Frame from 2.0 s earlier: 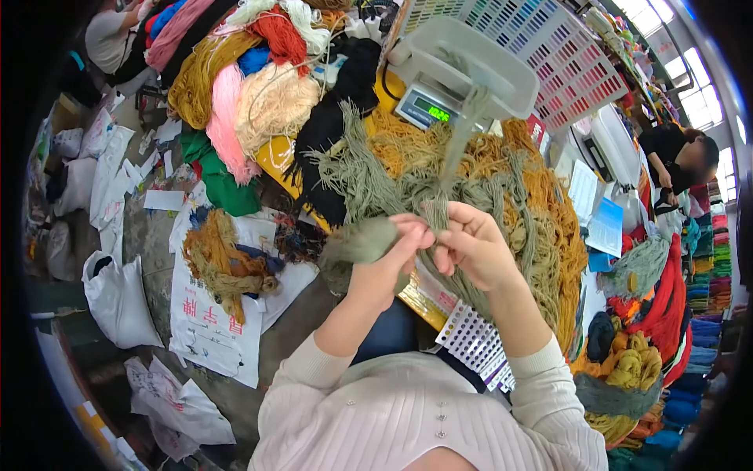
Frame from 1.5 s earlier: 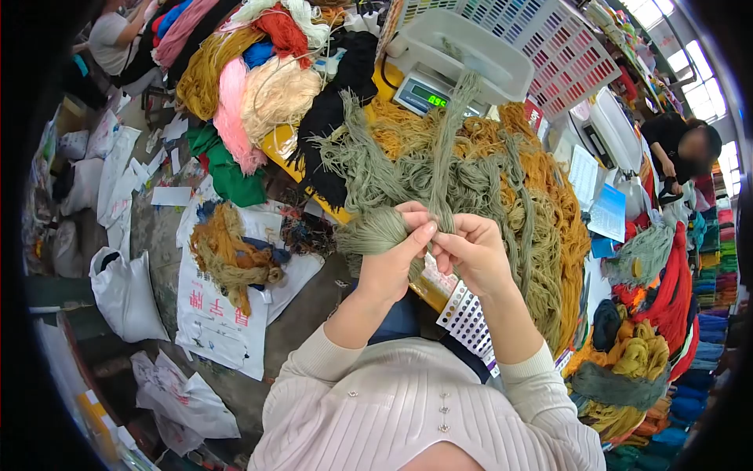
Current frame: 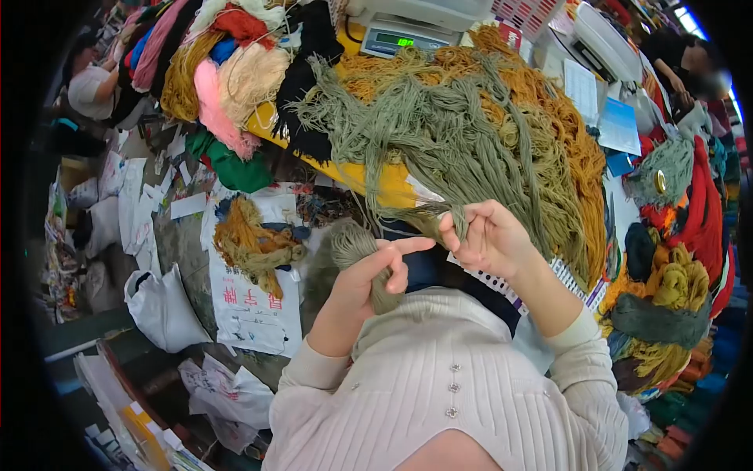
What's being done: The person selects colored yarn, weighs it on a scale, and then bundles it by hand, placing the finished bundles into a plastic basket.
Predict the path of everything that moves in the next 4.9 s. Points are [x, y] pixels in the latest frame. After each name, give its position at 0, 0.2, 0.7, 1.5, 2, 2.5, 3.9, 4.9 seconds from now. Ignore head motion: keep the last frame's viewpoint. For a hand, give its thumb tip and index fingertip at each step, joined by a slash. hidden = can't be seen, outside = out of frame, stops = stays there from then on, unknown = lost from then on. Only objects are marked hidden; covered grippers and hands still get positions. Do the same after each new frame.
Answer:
thick sage green yarn bundle: [359, 256] [382, 261] [423, 247] [463, 240] [457, 236] [442, 233] [273, 321] [322, 173]
thin bunch of sage green yarn strands: [438, 214] [452, 213] hidden hidden hidden hidden [497, 10] outside
left hand: [386, 247]/[392, 269] [409, 251]/[414, 273] [439, 233]/[445, 259] [471, 225]/[497, 218] [463, 218]/[496, 209] [476, 224]/[489, 210] [246, 310]/[248, 311] [350, 161]/[363, 159]
right hand: [473, 205]/[444, 226] [476, 221]/[455, 227] [469, 269]/[464, 258] [516, 243]/[506, 235] [495, 241]/[489, 239] [492, 235]/[487, 235] unknown

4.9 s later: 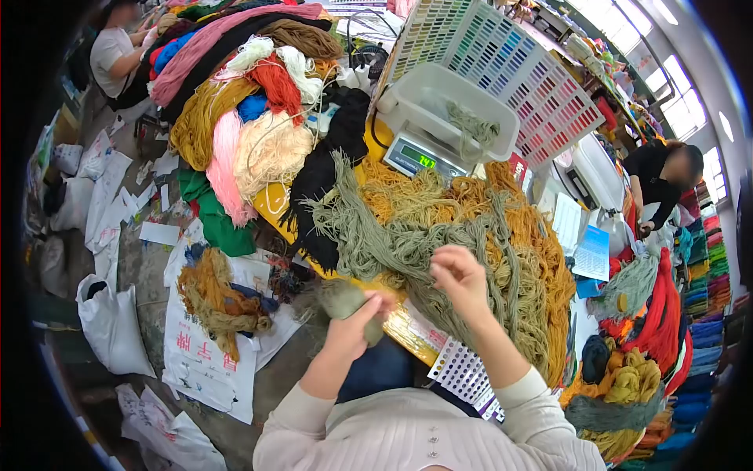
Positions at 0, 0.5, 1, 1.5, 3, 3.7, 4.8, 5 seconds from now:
thick sage green yarn bundle: [346, 303] [373, 306] [359, 299] [340, 304] [392, 336] [400, 339] [458, 385] [462, 384]
thin bunch of sage green yarn strands: [473, 132] [473, 132] [473, 132] [460, 158] [476, 294] [475, 291] [526, 328] [526, 322]
left hand: [375, 298]/[387, 297] [396, 296]/[416, 286] [386, 288]/[401, 282] [369, 294]/[381, 295] [433, 332]/[438, 331] [411, 317]/[429, 325] [448, 354]/[458, 384] [450, 350]/[465, 374]
right hand: [436, 269]/[434, 261] [406, 311]/[401, 308] [442, 245]/[438, 247] [447, 205]/[448, 201] [448, 344]/[436, 349] [460, 353]/[452, 357] [488, 369]/[487, 368] [476, 381]/[470, 374]

